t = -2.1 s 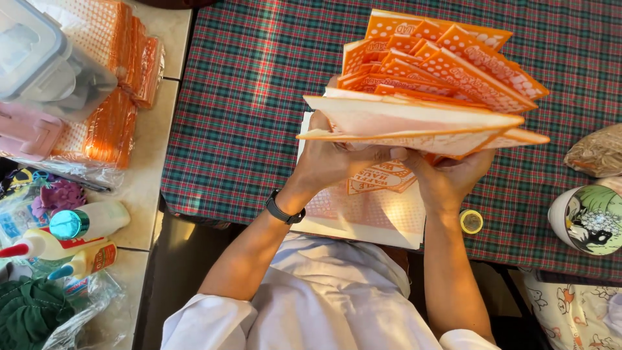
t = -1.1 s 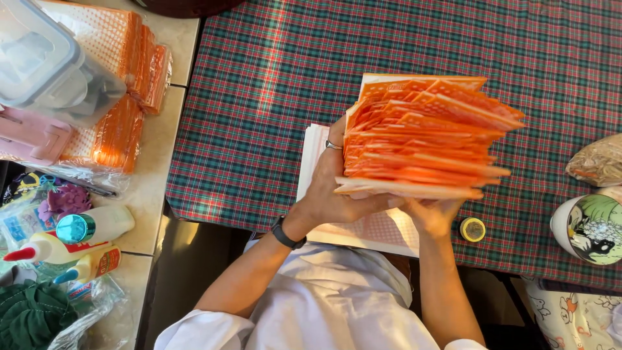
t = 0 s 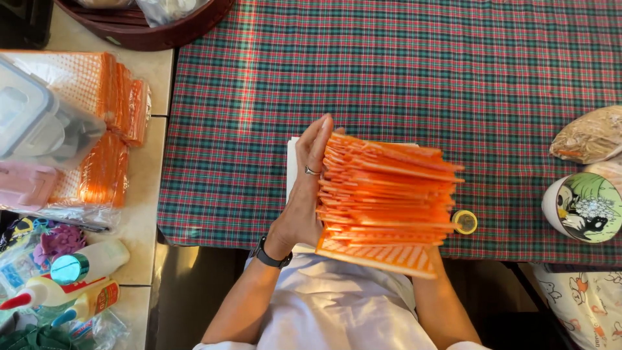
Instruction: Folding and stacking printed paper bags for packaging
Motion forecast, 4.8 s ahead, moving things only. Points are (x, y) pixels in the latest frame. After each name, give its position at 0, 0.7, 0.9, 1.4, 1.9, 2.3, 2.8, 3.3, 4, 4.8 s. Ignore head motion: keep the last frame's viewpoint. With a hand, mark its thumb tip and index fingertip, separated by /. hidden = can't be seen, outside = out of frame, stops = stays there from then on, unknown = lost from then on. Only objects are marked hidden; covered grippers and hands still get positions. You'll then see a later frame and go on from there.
stack of folded orange paper bags: (387, 199) (381, 202) (384, 186) (379, 180) (358, 205) (378, 203) (372, 185) (395, 195) (474, 214) (528, 206)
left hand: (361, 239)/(326, 121) (361, 226)/(335, 135) (357, 214)/(326, 130) (360, 221)/(324, 129) (360, 223)/(350, 159) (362, 223)/(343, 154) (365, 195)/(343, 169) (337, 167)/(360, 166) (413, 187)/(394, 179) (508, 174)/(483, 151)
right hand: (408, 213)/(438, 169) (411, 254)/(468, 154) (418, 279)/(490, 159) (368, 299)/(429, 184) (344, 313)/(378, 169) (467, 294)/(471, 125) (392, 263)/(422, 146) (405, 232)/(439, 166) (493, 242)/(508, 179) (527, 243)/(546, 238)

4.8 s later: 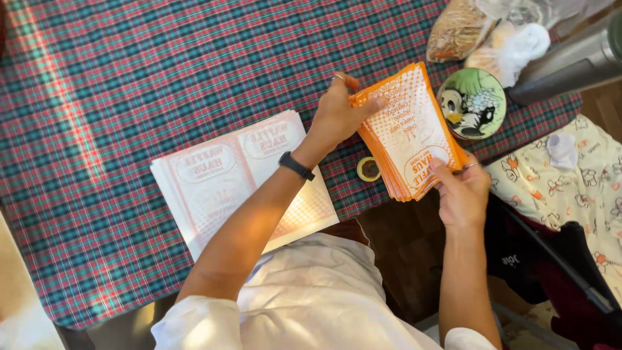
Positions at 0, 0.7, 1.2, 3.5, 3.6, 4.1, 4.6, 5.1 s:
stack of folded orange paper bags: (408, 131) (388, 126) stops
bunch of unfolded printed sheets: (238, 180) (238, 180) (238, 180) (238, 180) (238, 180) (238, 180) (238, 180) (234, 193)
green panda bowl: (471, 104) (471, 104) (462, 100) outside stops
left hand: (385, 104)/(358, 88) (407, 155)/(405, 105) (429, 160)/(424, 92) (394, 138)/(403, 104) (387, 140)/(404, 103) (395, 155)/(395, 116) (399, 151)/(397, 104) (301, 166)/(293, 148)
right hand: (433, 161)/(448, 148) (419, 157)/(440, 147) (450, 115)/(460, 102) (482, 14)/outside (496, 21)/outside unknown

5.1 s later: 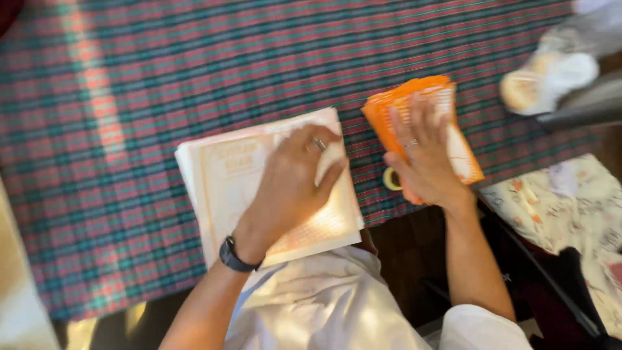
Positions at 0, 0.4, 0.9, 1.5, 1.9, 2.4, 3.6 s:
bunch of unfolded printed sheets: (272, 190) (312, 180) stops
green panda bowl: outside outside outside outside (530, 5) (533, 21) (533, 21)
small yellow tape roll: (393, 179) (390, 177) (386, 174) (381, 170) (354, 140) (335, 128) (393, 129)
left hand: (341, 167)/(335, 148) (389, 200)/(390, 182) (396, 191)/(398, 173) (382, 180)/(379, 172) (358, 150)/(354, 137) (342, 142)/(330, 123) (398, 143)/(393, 122)
right hand: (389, 156)/(392, 111) (404, 146)/(411, 102) (407, 137)/(413, 108) (497, 31)/(505, 12) (504, 45)/(517, 30) (389, 150)/(417, 102) (421, 132)/(423, 118)

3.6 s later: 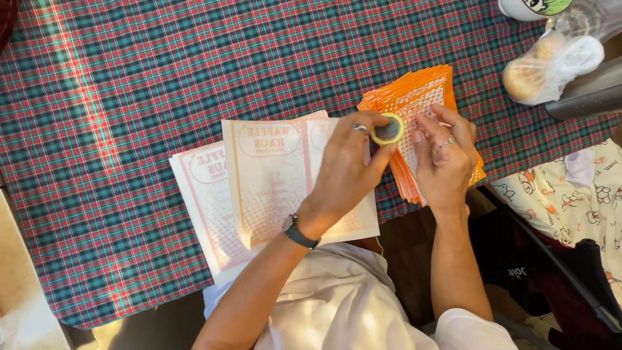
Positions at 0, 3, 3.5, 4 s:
small yellow tape roll: (387, 128) (403, 121) hidden hidden
left hand: (394, 142)/(386, 122) (279, 213)/(266, 156) (112, 265)/(16, 248) outside

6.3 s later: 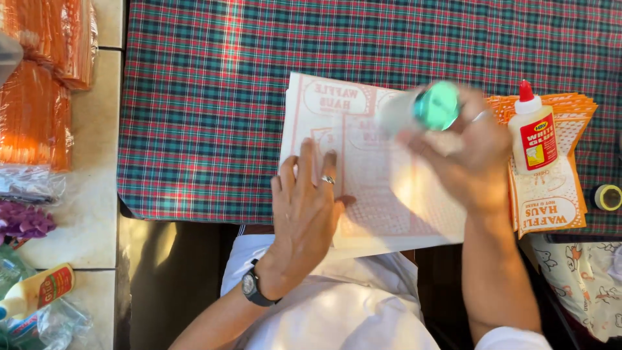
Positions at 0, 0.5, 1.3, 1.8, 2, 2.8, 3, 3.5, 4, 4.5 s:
bunch of unfolded printed sheets: (389, 180) (379, 167) (380, 158) (368, 150) (370, 147) (368, 136) (374, 132) (445, 128) (460, 139) (454, 149)
white bottle with shiny teal cap: (420, 110) (425, 45) stops
left hand: (344, 200)/(330, 153) (326, 180)/(277, 125) (287, 159)/(279, 134) (292, 150)/(263, 128) (306, 161)/(282, 134) (310, 161)/(301, 147) (300, 163)/(291, 137) (336, 168)/(327, 136) (357, 150)/(344, 126) (354, 155)/(345, 151)
right hand: (404, 133)/(434, 94) (427, 103)/(477, 58) (359, 261)/(355, 196) (347, 230)/(353, 186) (348, 233)/(354, 185) (367, 239)/(375, 180) (440, 175)/(500, 121) (455, 186)/(545, 127) (455, 149)/(496, 135) (449, 162)/(522, 136)

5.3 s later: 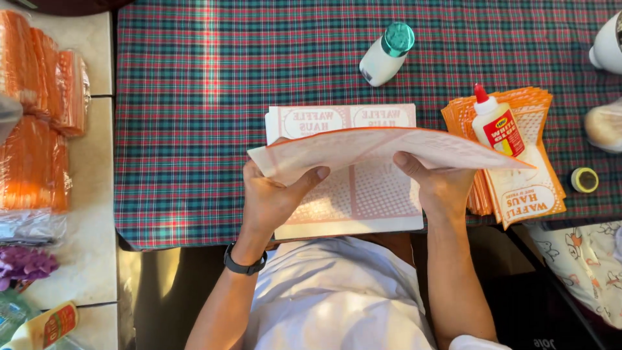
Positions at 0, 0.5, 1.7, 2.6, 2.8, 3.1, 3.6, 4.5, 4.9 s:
bunch of unfolded printed sheets: (384, 148) (391, 141) (372, 138) (355, 153) (345, 157) (345, 161) (349, 159) stops
left hand: (332, 174)/(314, 147) (330, 166)/(318, 147) (319, 163)/(306, 168) (315, 221)/(322, 213) (320, 210)/(313, 228) (311, 223)/(313, 242) (322, 224)/(317, 235) (288, 228)/(280, 223) (287, 215)/(281, 217)
right hand: (392, 156)/(410, 142) (387, 159)/(407, 142) (421, 172)/(431, 161) (414, 183)/(424, 176) (423, 172)/(434, 160) (350, 224)/(354, 214) (347, 212)/(350, 220) (346, 214)/(350, 222) (347, 216)/(350, 214)

